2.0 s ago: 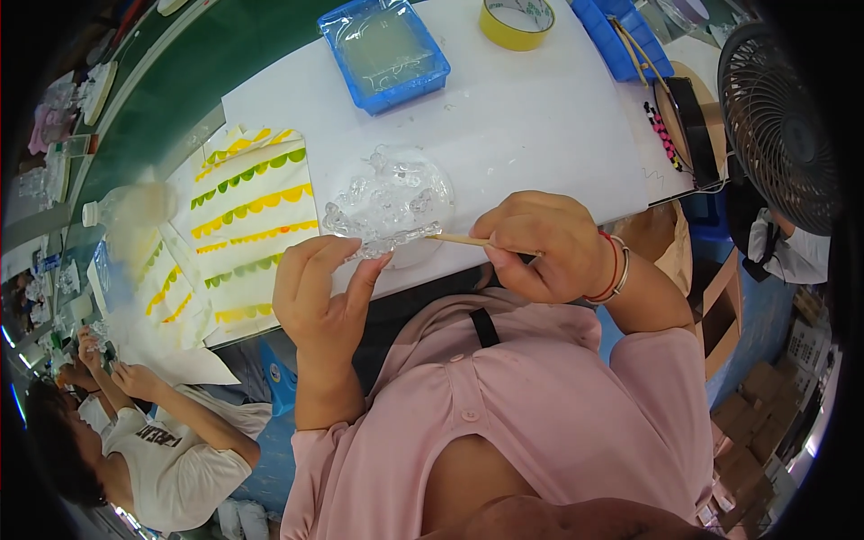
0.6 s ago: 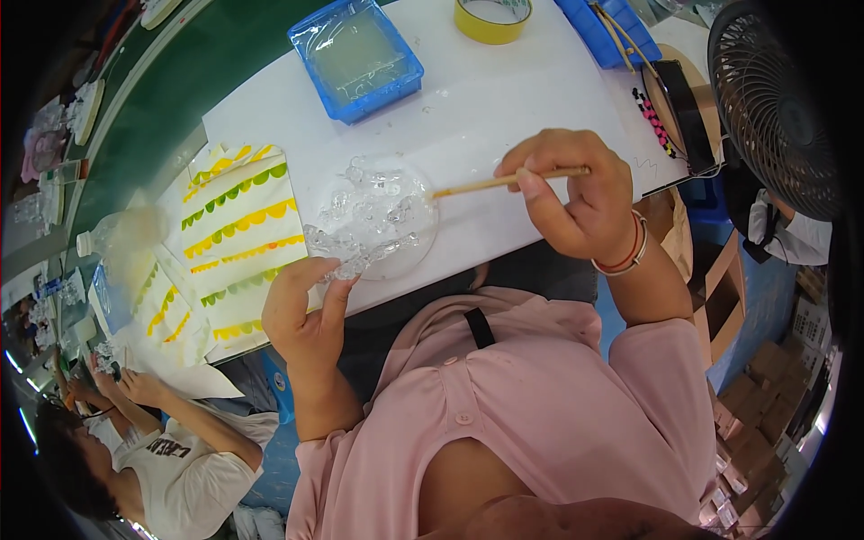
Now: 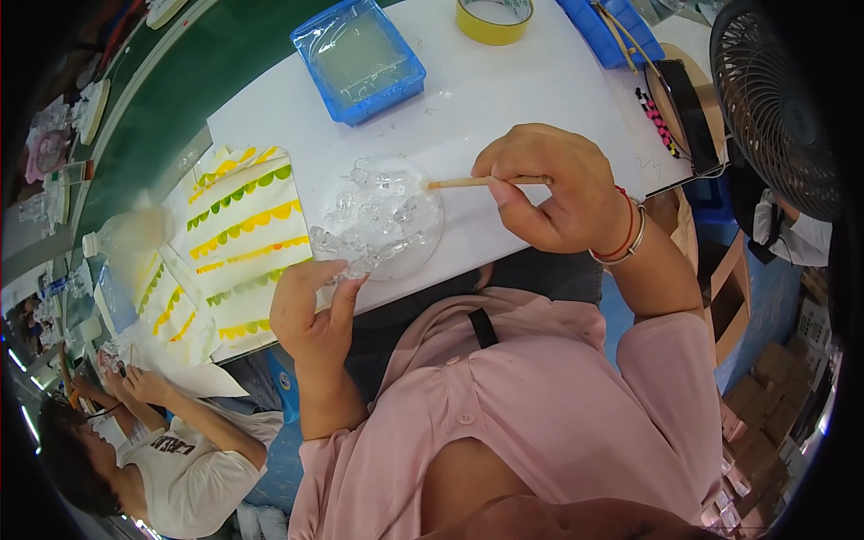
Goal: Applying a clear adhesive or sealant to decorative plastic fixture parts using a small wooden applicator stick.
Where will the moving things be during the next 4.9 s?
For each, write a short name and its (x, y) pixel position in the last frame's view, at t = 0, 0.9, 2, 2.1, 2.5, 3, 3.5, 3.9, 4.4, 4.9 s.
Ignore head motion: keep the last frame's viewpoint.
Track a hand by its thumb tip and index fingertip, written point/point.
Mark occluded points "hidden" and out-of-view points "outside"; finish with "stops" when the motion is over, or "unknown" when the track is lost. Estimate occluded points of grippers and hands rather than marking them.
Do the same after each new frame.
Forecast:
wooden applicator brush: (489, 181) (483, 254) (504, 234) (508, 222) (510, 229) (504, 224) (497, 237) (517, 201) (510, 216) (488, 235)
clear plastic ornament on round base: (377, 220) (392, 219) (394, 225) (395, 222) (395, 223) (395, 220) (397, 213) (401, 206) stops
left hand: (360, 271)/(338, 263) (394, 268)/(372, 264) (387, 268)/(367, 252) (390, 270)/(370, 254) (390, 270)/(369, 255) (402, 265)/(379, 252) (410, 260)/(386, 248) (416, 255)/(389, 243) (414, 252)/(388, 238) (392, 257)/(379, 243)
right hand: (496, 181)/(499, 172) (500, 248)/(499, 246) (520, 225)/(523, 219) (522, 221)/(525, 215) (523, 220)/(526, 213) (521, 231)/(525, 227) (518, 229)/(521, 226) (529, 197)/(533, 188) (526, 213)/(531, 209) (500, 235)/(503, 231)

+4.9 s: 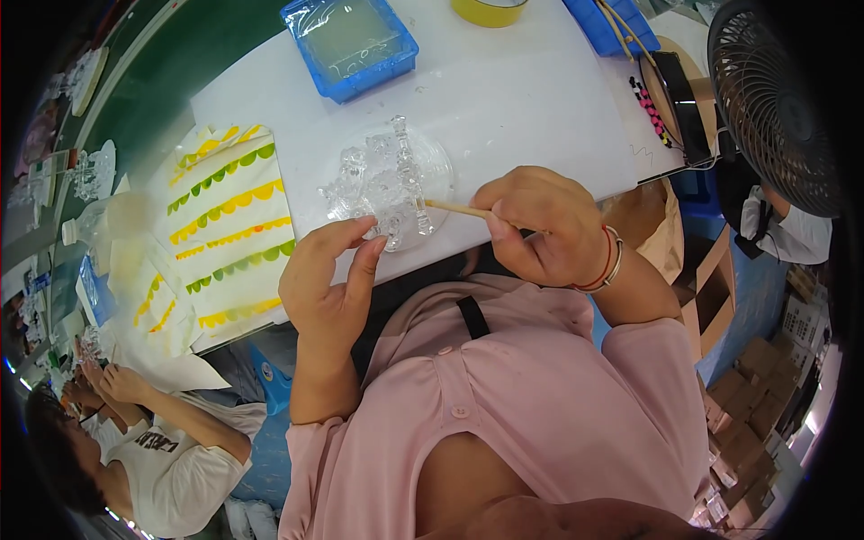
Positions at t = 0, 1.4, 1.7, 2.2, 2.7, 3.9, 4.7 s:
wooden applicator brush: (479, 213) (521, 202) (521, 196) (478, 253) (505, 237) (555, 119) (559, 105)
clear plastic ornament on round base: (390, 185) hidden (402, 173) (403, 173) (404, 192) (116, 78) outside
clear plastic ornament on round base: (93, 173) (93, 173) (93, 173) (93, 173) (93, 173) (93, 173) outside
right hand: (491, 214)/(496, 208) (536, 203)/(542, 196) (537, 202)/(547, 196) (493, 259)/(501, 261) (523, 233)/(531, 232) (627, 125)/(614, 116) (617, 127)/(607, 107)

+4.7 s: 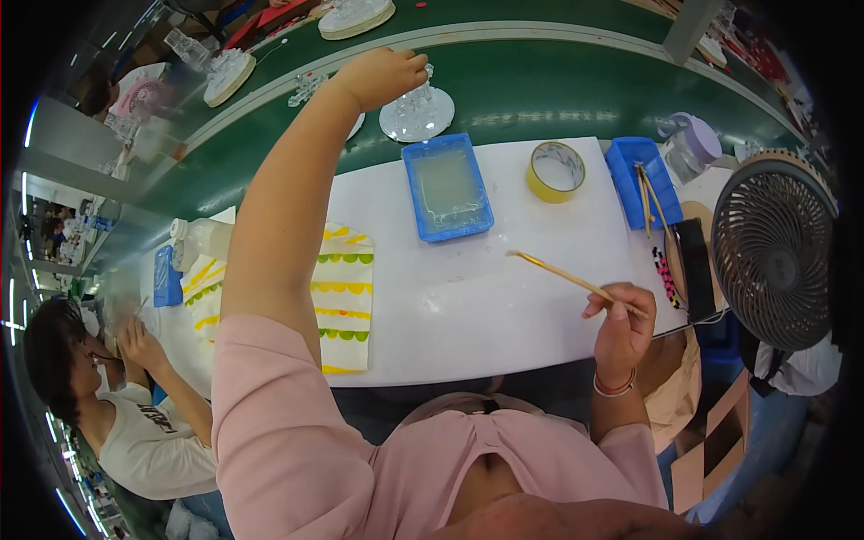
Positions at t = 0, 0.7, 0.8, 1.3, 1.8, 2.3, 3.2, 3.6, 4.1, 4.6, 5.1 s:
wooden applicator brush: (581, 282) (491, 211) (491, 211) (477, 209) (489, 208) (537, 198) (490, 371) (478, 361) (488, 335) (476, 331) (455, 320)
clear plastic ornament on round base: (416, 105) (330, 95) (324, 106) (411, 330) (426, 318) (436, 312) stops
left hand: (393, 81)/(415, 72) (276, 54)/(275, 39) (273, 68)/(270, 52) (389, 313)/(372, 297) (415, 314)/(397, 289) (407, 303)/(400, 289) (383, 303)/(381, 287) (379, 304)/(376, 288) (389, 305)/(386, 288) (399, 306)/(393, 290) (406, 305)/(395, 290)
right hand: (619, 302)/(615, 285) (502, 215)/(501, 205) (502, 216)/(501, 206) (492, 203)/(497, 201) (506, 198)/(512, 197) (567, 176)/(565, 182) (514, 399)/(520, 400) (500, 392)/(502, 390) (515, 345)/(503, 339) (505, 334)/(492, 331) (488, 325)/(472, 324)

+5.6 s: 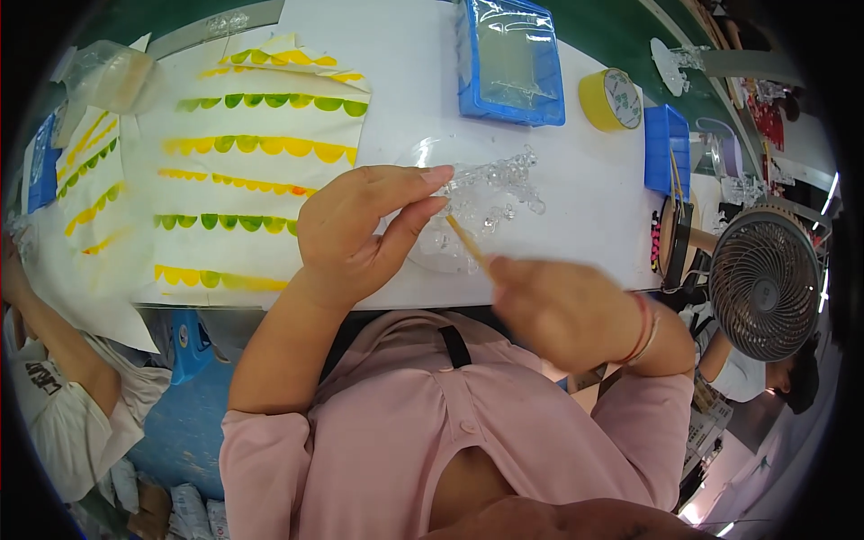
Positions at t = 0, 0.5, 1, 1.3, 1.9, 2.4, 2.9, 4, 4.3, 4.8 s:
wooden applicator brush: (477, 254) (482, 266) (492, 215) (535, 215) (545, 259) (651, 150) (593, 105) (594, 274) (569, 264) (541, 237)
left hand: (437, 196)/(441, 174) (441, 199)/(441, 173) (432, 195)/(438, 169) (423, 194)/(434, 183) (417, 192)/(426, 182) (410, 198)/(417, 195) stops
right hand: (506, 298)/(509, 295) (511, 314)/(518, 305) (500, 248)/(513, 231) (523, 218)/(548, 216) (559, 297)/(577, 287) (705, 162)/(697, 162) (602, 96)/(605, 104) (617, 277)/(619, 273) (583, 265)/(590, 266) (561, 260)/(567, 249)

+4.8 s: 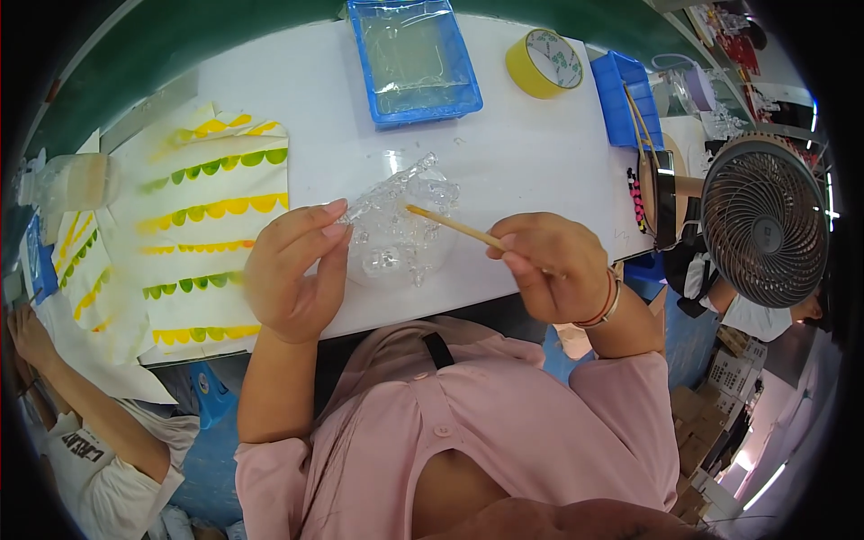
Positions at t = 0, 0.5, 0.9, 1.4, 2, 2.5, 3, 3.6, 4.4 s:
wooden applicator brush: (475, 235) (453, 232) (421, 215) (415, 242) (476, 243) (486, 236) (472, 258) (497, 212) (521, 237)
left hand: (342, 228)/(333, 226) (344, 226)/(337, 223) (347, 223)/(339, 218) (351, 217)/(347, 213) (348, 219)/(343, 217) (348, 226)/(340, 222) (347, 228)/(342, 225) (347, 228)/(336, 225) (319, 225)/(310, 221)
right hand: (506, 253)/(504, 243) (472, 242)/(468, 232) (427, 227)/(428, 213) (444, 288)/(430, 276) (488, 257)/(490, 244) (485, 252)/(499, 225) (491, 288)/(500, 268) (499, 211)/(511, 206) (545, 249)/(544, 239)

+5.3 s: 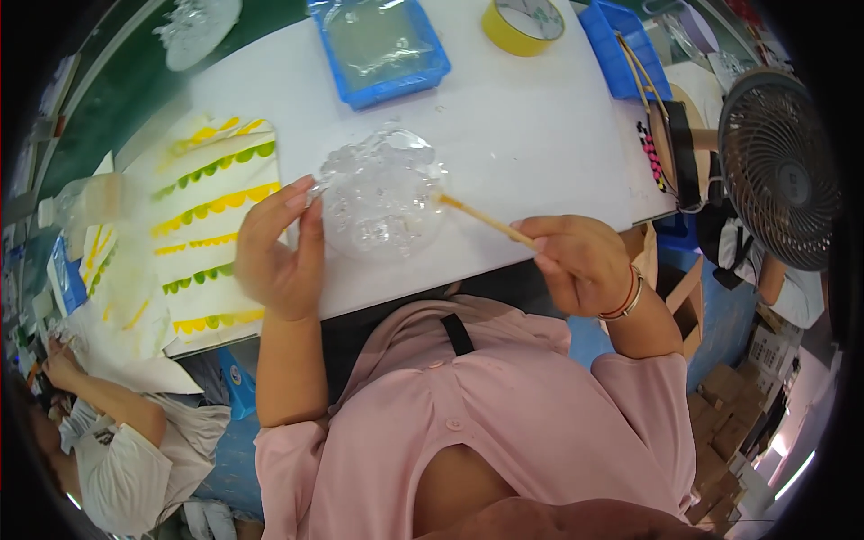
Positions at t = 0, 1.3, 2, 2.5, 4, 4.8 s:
wooden applicator brush: (502, 228) (475, 262) (482, 266) (470, 286) (550, 230) (519, 275)
clear plastic ornament on round base: (381, 193) (378, 191) (378, 191) (378, 191) (401, 209) (402, 207)
clear plastic ornament on round base: (198, 27) (291, 0) (208, 58) (187, 155) stops
left hand: (313, 200)/(296, 196) outside (169, 58)/(158, 40) (272, 182)/(297, 130) (369, 256)/(360, 214) (369, 249)/(365, 214)
right hand: (539, 251)/(536, 246) (510, 288)/(515, 289) (512, 292)/(518, 289) (495, 303)/(501, 301) (573, 232)/(573, 227) (539, 278)/(545, 278)

